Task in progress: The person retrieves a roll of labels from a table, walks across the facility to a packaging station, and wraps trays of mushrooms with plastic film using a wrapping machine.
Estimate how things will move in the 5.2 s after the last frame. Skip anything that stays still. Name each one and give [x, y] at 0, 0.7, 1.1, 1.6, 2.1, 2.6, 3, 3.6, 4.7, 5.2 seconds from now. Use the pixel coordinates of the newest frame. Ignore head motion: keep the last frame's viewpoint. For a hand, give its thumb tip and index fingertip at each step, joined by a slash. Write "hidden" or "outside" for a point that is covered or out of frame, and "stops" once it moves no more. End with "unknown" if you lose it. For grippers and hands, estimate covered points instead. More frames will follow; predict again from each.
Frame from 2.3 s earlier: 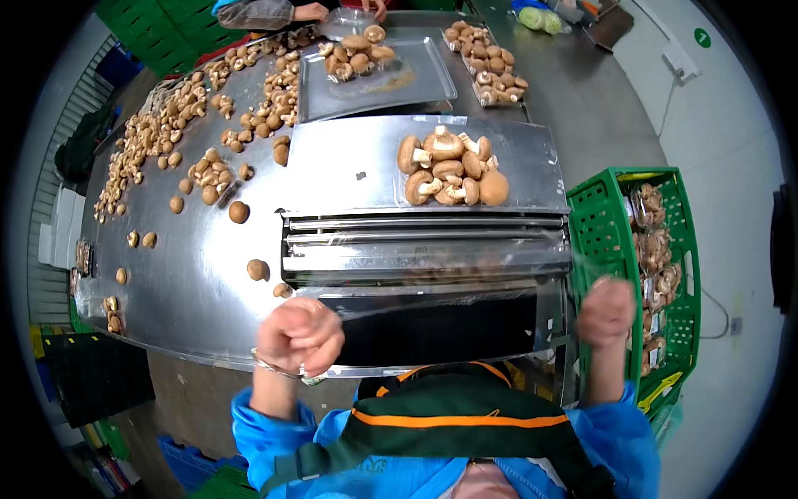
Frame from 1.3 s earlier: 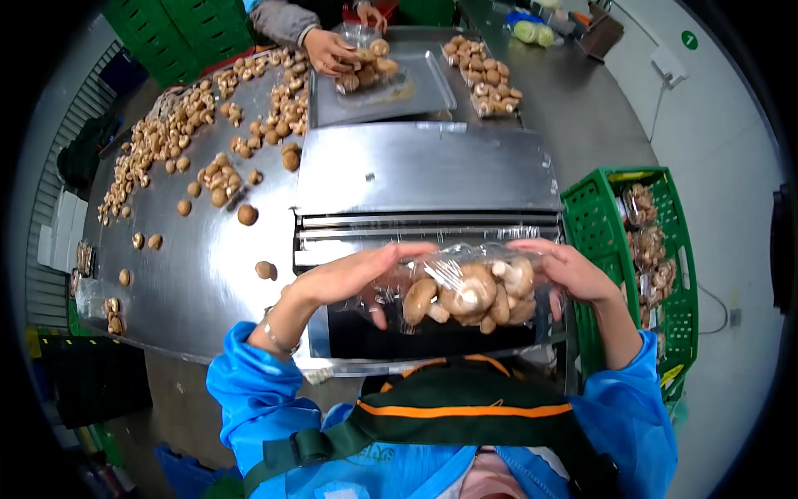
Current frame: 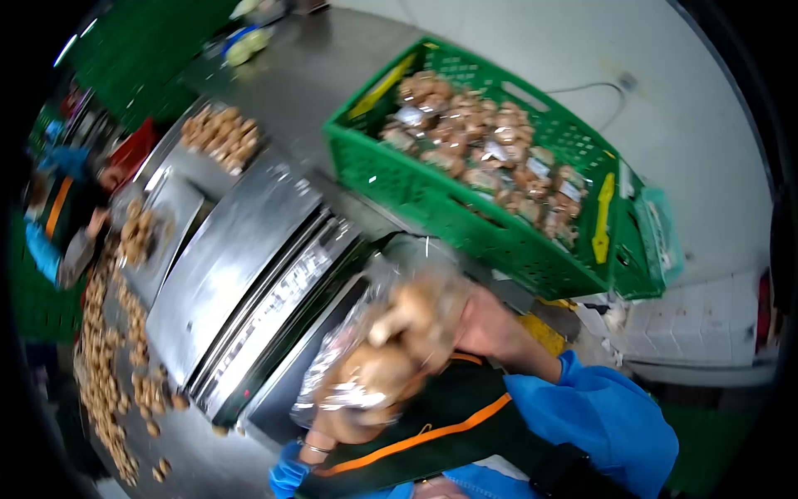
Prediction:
clear tray of mushrooms: [393, 343] [541, 160] hidden hidden hidden hidden hidden hidden hidden hidden
clear tray of mushrooms: [137, 233] [137, 233] [142, 240] [151, 251] [201, 288] [193, 295] [193, 295] [205, 305] [330, 396] [375, 420]
clear plastic wrapping film: [274, 306] [274, 306] [274, 306] [274, 306] [274, 306] [276, 318] [238, 365] [233, 277] [282, 315] [282, 315]
left hand: [387, 362]/[388, 334] [157, 287]/[151, 283] unknown
right hand: [476, 304]/[433, 278] [564, 141]/[566, 143] unknown

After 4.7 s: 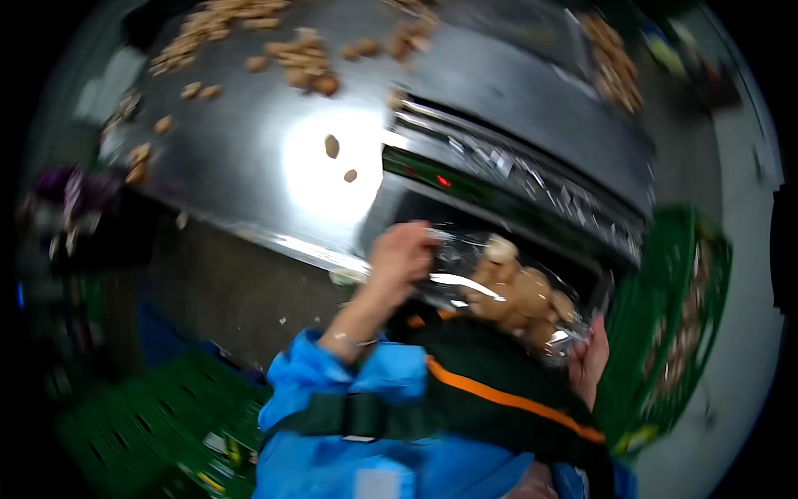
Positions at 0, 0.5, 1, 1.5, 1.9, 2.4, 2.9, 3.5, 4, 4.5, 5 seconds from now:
clear tray of mushrooms: [521, 297] [505, 349] [674, 420] [658, 396] [673, 370] hidden hidden hidden hidden hidden hidden
clear tray of mushrooms: hidden hidden outside outside outside outside outside [568, 114] [594, 121] stops
clear plastic wrapping film: [524, 181] [524, 181] [524, 181] [524, 181] [524, 181] [524, 181] [524, 181] [524, 181] [524, 181] [529, 190] [599, 158]
left hand: [429, 248]/[432, 252] [473, 272]/[487, 279] [646, 369]/[667, 346] [642, 286]/[651, 273] [579, 31]/[572, 12] outside outside [527, 123]/[514, 93] [579, 148]/[595, 75] [482, 149]/[457, 142] outside/[556, 15]
right hand: [592, 319]/[582, 334] [546, 389]/[538, 358] [695, 431]/[687, 422] [675, 401]/[680, 404] [693, 364]/[700, 363] [674, 309]/[675, 306] [693, 269]/[709, 255] [583, 158]/[598, 93] [598, 156]/[611, 97] [611, 220]/[619, 234] [748, 227]/[748, 229]

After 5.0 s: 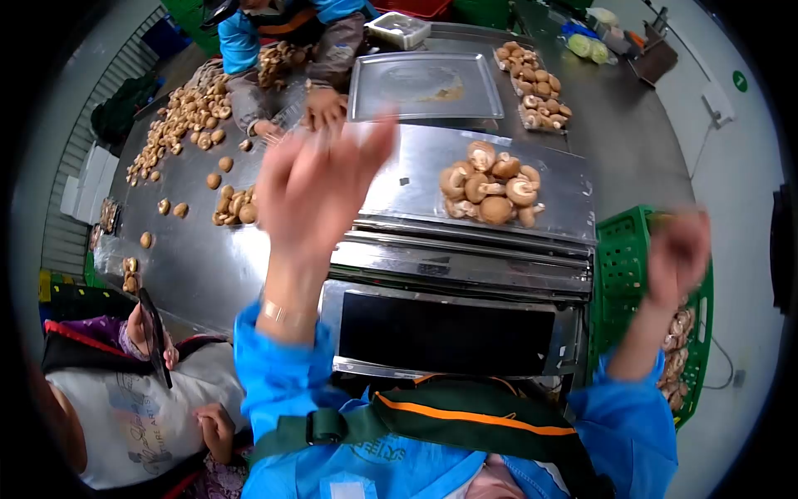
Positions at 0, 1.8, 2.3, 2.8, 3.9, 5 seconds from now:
clear tray of mushrooms: [491, 186] hidden [429, 371] [537, 358] [653, 251] hidden
clear plastic wrapping film: [486, 237] [461, 249] stops

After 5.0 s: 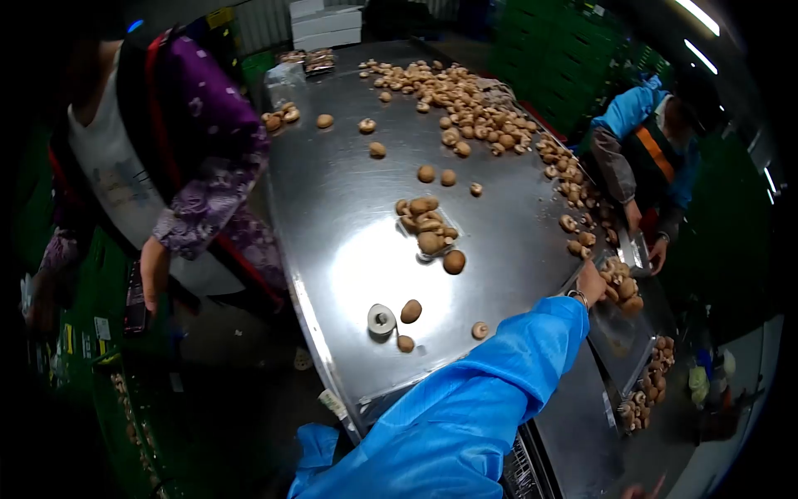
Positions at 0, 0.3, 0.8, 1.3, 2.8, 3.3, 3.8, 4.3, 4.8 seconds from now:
clear tray of mushrooms: [620, 286] [614, 309] [590, 396] [589, 451] outside outside outside hidden outside
left hand: [598, 279]/[595, 270] [583, 304]/[583, 295] [561, 378]/[558, 367] [496, 417]/[495, 398] outside/[513, 494] [440, 443]/[436, 456] outside outside outside
right hand: [629, 489]/[658, 474] [399, 337]/[379, 192] [613, 470]/[630, 455] outside outside outside outside unknown

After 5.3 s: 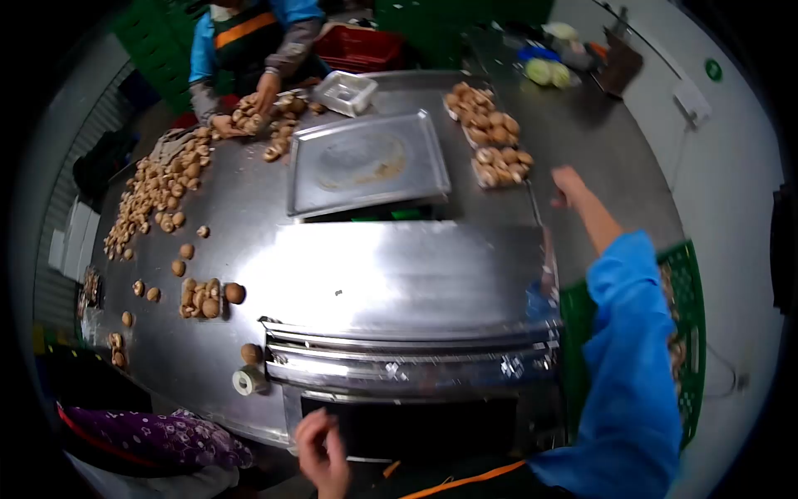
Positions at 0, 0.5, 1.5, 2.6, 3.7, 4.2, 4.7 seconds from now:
clear tray of mushrooms: [501, 166] [499, 167] [399, 348] [399, 348] [432, 298] [405, 438] [366, 465]
clear plastic wrapping film: [411, 369] [411, 369] [411, 369] [421, 356] [438, 322] [369, 361] [395, 355]
left hand: [330, 433]/[322, 420] [269, 432]/[264, 425] [283, 381]/[270, 355] [323, 376]/[302, 368] [378, 255]/[399, 255] [330, 438]/[356, 434] [308, 431]/[312, 436]
right hand: [553, 174]/[551, 175] [539, 172]/[537, 179] [542, 350]/[541, 342] [515, 372]/[535, 369] [482, 251]/[472, 263] [494, 394]/[482, 389] [495, 443]/[487, 454]

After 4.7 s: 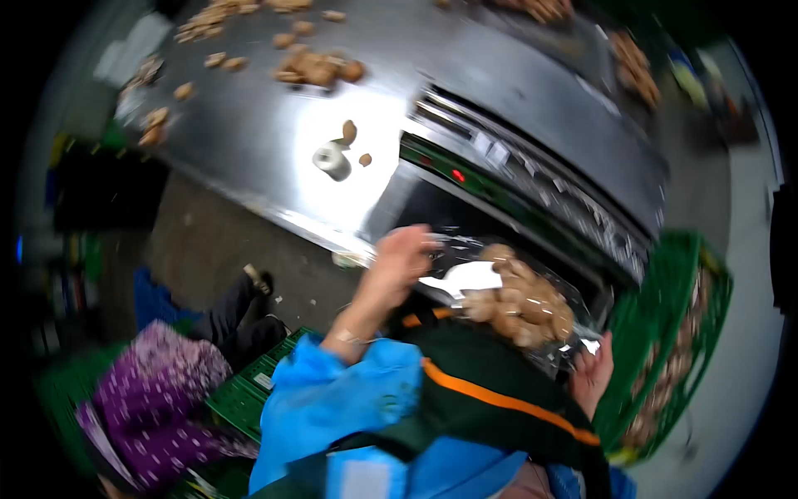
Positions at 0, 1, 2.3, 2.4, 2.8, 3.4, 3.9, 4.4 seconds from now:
clear tray of mushrooms: [517, 299] [681, 389] hidden hidden hidden hidden hidden hidden
clear tray of mushrooms: [538, 0] [538, 0] outside [568, 2] [649, 151] [655, 160] [609, 155] [624, 177]
clear plastic wrapping film: [530, 181] [530, 181] [530, 181] [530, 181] [530, 181] [582, 223] [577, 186] [577, 215]
left hand: [427, 240]/[430, 249] [651, 321]/[657, 313] [442, 233]/[443, 223] [446, 238]/[448, 221] [502, 191]/[509, 168] [544, 162]/[517, 178] [620, 73]/[616, 90] [640, 108]/[625, 122]
right hand: [600, 333]/[592, 342] [682, 399]/[675, 393] [582, 23]/[578, 19] [601, 35]/[597, 29] [670, 197]/[663, 193] [691, 293]/[692, 308] [661, 122]/[652, 125] [690, 167]/[663, 195]

